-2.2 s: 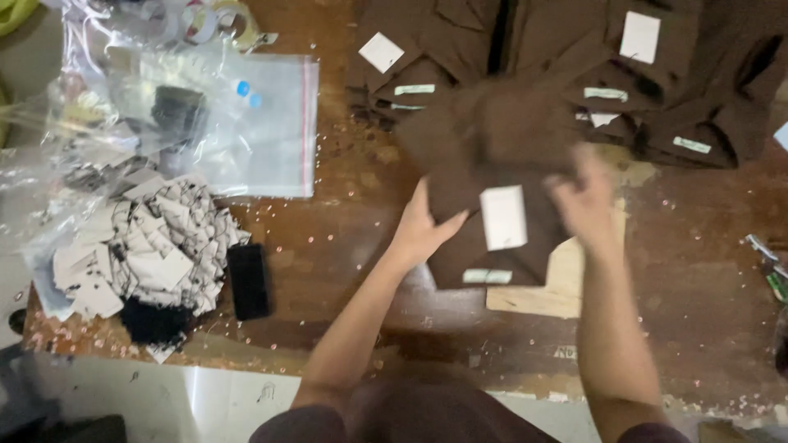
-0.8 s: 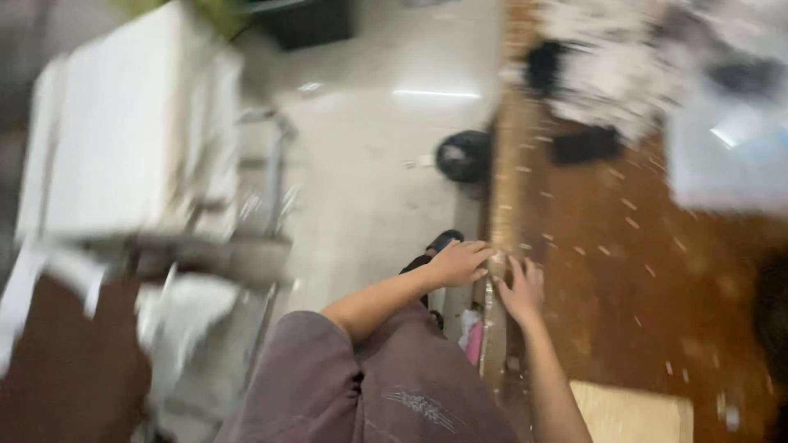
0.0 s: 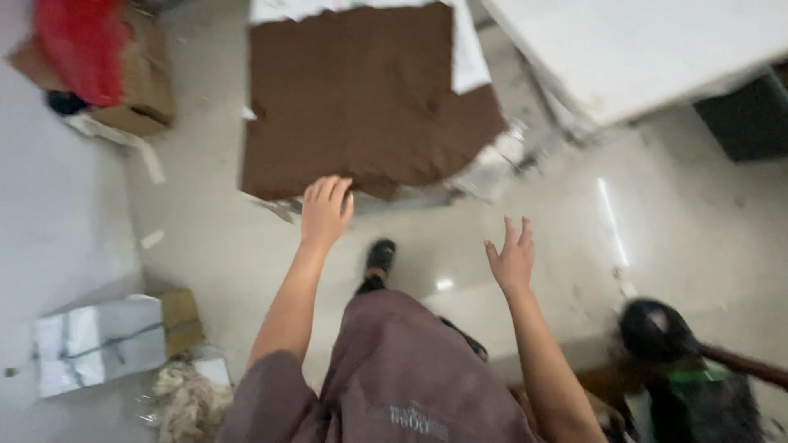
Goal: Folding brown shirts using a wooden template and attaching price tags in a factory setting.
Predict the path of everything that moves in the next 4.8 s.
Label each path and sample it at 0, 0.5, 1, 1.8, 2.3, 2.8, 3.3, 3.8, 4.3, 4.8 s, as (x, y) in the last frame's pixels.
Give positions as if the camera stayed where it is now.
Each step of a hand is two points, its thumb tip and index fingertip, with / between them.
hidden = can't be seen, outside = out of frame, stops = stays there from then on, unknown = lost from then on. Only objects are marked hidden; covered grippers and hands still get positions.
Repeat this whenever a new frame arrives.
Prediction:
brown long-sleeved shirt: (359, 101) (358, 107) (412, 95) (595, 440) outside outside outside outside outside outside
left hand: (354, 200)/(351, 183) (278, 196)/(278, 167) (340, 97)/(345, 91) outside outside outside outside outside outside outside
right hand: (490, 245)/(509, 220) (429, 174)/(422, 146) (553, 188)/(556, 176) outside outside unknown

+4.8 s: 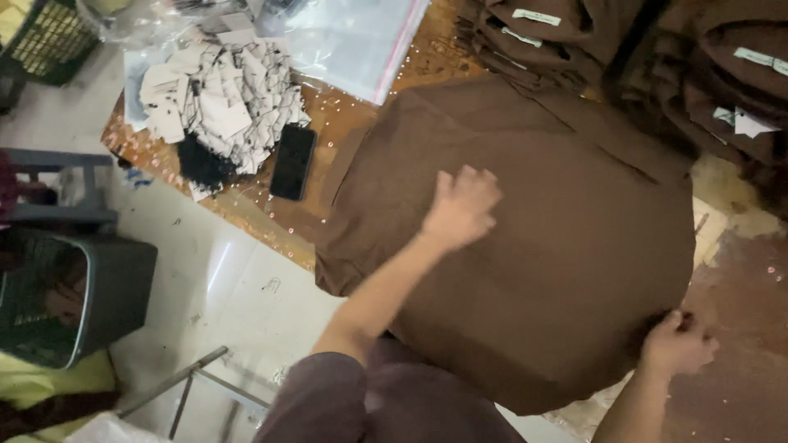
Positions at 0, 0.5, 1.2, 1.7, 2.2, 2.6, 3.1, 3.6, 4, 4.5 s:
brown long-sleeved shirt: (523, 240) (525, 243) (510, 243) (510, 243) (510, 243) (510, 243) (515, 265) (520, 257) (519, 243) (510, 240)
wooden folding board: (707, 231) (707, 231) (690, 317) (519, 209) (385, 185) (385, 188) (382, 167) stops
left hand: (485, 220)/(493, 192) (542, 280)/(555, 251) (355, 242)/(358, 219) (293, 221)/(301, 206) (294, 207)/(295, 189) (291, 212)/(287, 191) (337, 298)/(335, 276) (334, 248)/(321, 203) (299, 228)/(293, 205) (335, 267)/(346, 262)
right hand: (675, 312)/(683, 316) (677, 297)/(687, 304) (644, 395)/(661, 385) (534, 290)/(537, 289) (390, 251)/(418, 241) (440, 326)/(463, 320) (485, 397)/(471, 375) (526, 375)/(528, 377) (508, 355)/(524, 351) (329, 314)/(338, 284)

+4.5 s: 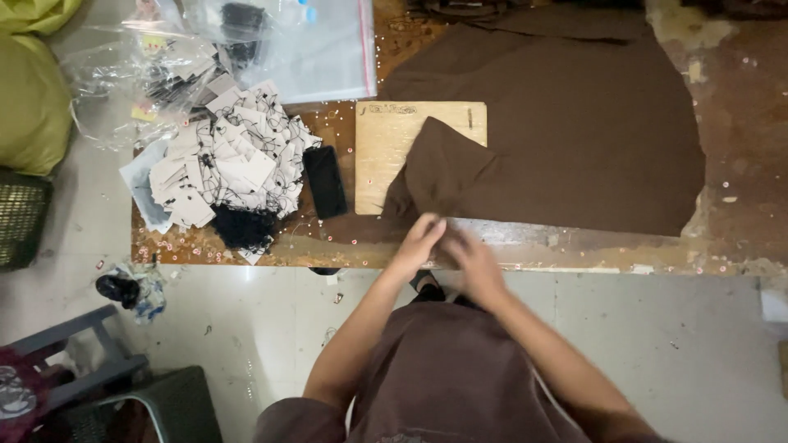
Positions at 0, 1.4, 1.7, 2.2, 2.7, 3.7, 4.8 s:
brown long-sleeved shirt: (554, 135) (554, 127) (549, 121) (539, 126) (532, 162) (542, 152) (539, 166)
left hand: (441, 225)/(442, 222) (441, 174)/(437, 155) (437, 130)/(424, 126) (441, 44)/(438, 40) (425, 142)/(421, 139) (432, 146)/(441, 138) (509, 179)/(497, 154)
right hand: (453, 273)/(450, 240) (658, 144)/(668, 135) (650, 106)/(660, 100) (645, 30)/(643, 32) (671, 143)/(677, 130) (558, 240)/(572, 238) (481, 113)/(486, 90)

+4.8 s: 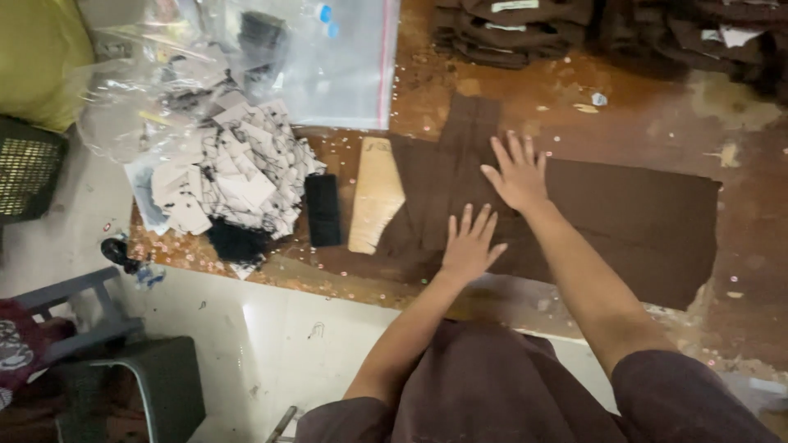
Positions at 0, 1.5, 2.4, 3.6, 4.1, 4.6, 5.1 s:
brown long-sleeved shirt: (542, 221) (535, 219) (449, 207) (489, 239) (499, 239) (490, 225) (464, 218)
wooden folding board: (376, 194) (376, 194) (376, 194) (549, 289) (557, 287) (563, 260) (651, 198)
left hand: (502, 247)/(496, 217) (588, 291)/(571, 285) (392, 253)/(398, 242) (486, 325)/(484, 313) (492, 316)/(481, 311) (491, 303)/(473, 299) (433, 279)/(431, 282)
right hand: (488, 170)/(498, 145) (684, 229)/(667, 217) (396, 188)/(396, 190) (551, 221)/(529, 208) (596, 288)/(594, 288) (579, 265)/(581, 266) (721, 234)/(730, 238)

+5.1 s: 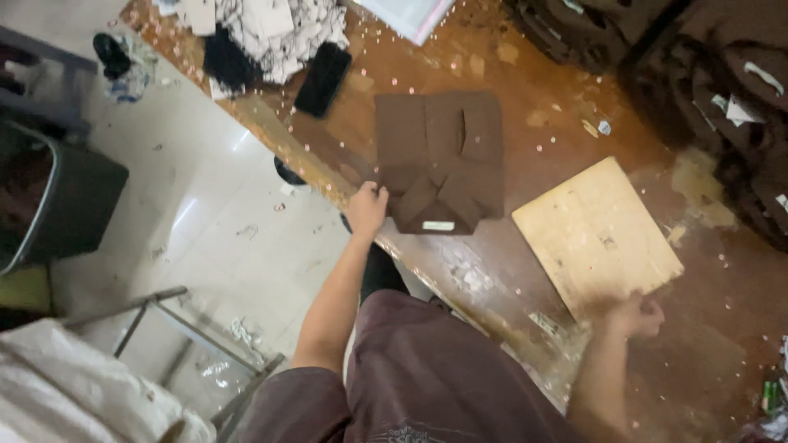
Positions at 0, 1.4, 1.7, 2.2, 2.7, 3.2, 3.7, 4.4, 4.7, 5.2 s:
brown long-sleeved shirt: (440, 158) (410, 128) (397, 102) (385, 111) stops
white price tag: hidden hidden hidden hidden hidden outside outside (283, 49) (285, 72) (280, 105)
left hand: (382, 188)/(378, 193) (383, 149)/(386, 125) (357, 129)/(360, 110) (318, 124)/(323, 115) (307, 103)/(311, 99) (299, 87)/(308, 84) (280, 35)/(287, 33) (258, 40)/(266, 43) (262, 60)/(275, 62) (260, 92)/(272, 95)
right hand: (633, 290)/(638, 298) (386, 161)/(397, 134) (373, 127)/(383, 109) (307, 19)/(319, 28) (305, 9)/(315, 16) outside outside outside outside (334, 40)/(344, 18)

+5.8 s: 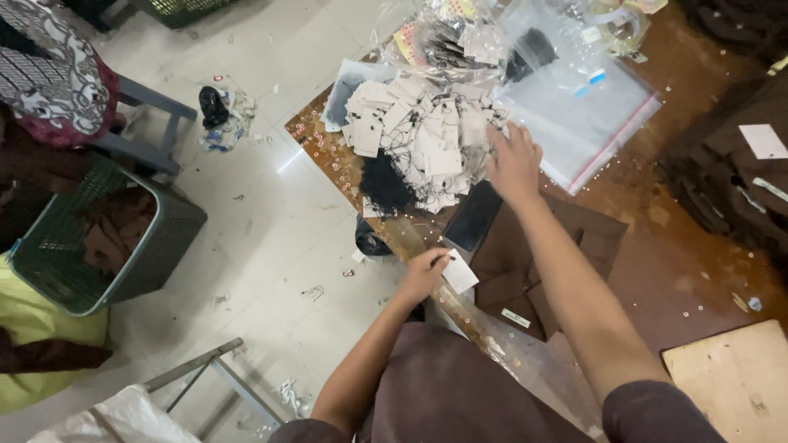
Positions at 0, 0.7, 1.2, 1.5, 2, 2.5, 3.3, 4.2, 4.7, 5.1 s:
brown long-sleeved shirt: (542, 265) (542, 265) (549, 263) (557, 262) (556, 258) (558, 256) (563, 259) (569, 271) stops
white price tag: (459, 272) (531, 343) (623, 388) (628, 352) (589, 344) (575, 341) (584, 353) (543, 357) stops
left hand: (446, 256)/(451, 252) (546, 330)/(550, 327) (540, 331)/(544, 324) (554, 339)/(559, 325) (559, 326)/(556, 318) (565, 329)/(558, 324) (564, 299)/(558, 299) (570, 344)/(588, 335) stops
right hand: (492, 159)/(488, 132) (566, 330)/(559, 341) (701, 355)/(689, 369) (607, 353)/(605, 345) (557, 331)/(549, 329) (545, 320)/(538, 318) (547, 356)/(552, 346) (556, 352)/(554, 349) (555, 339)/(554, 334) (553, 335)/(552, 332)

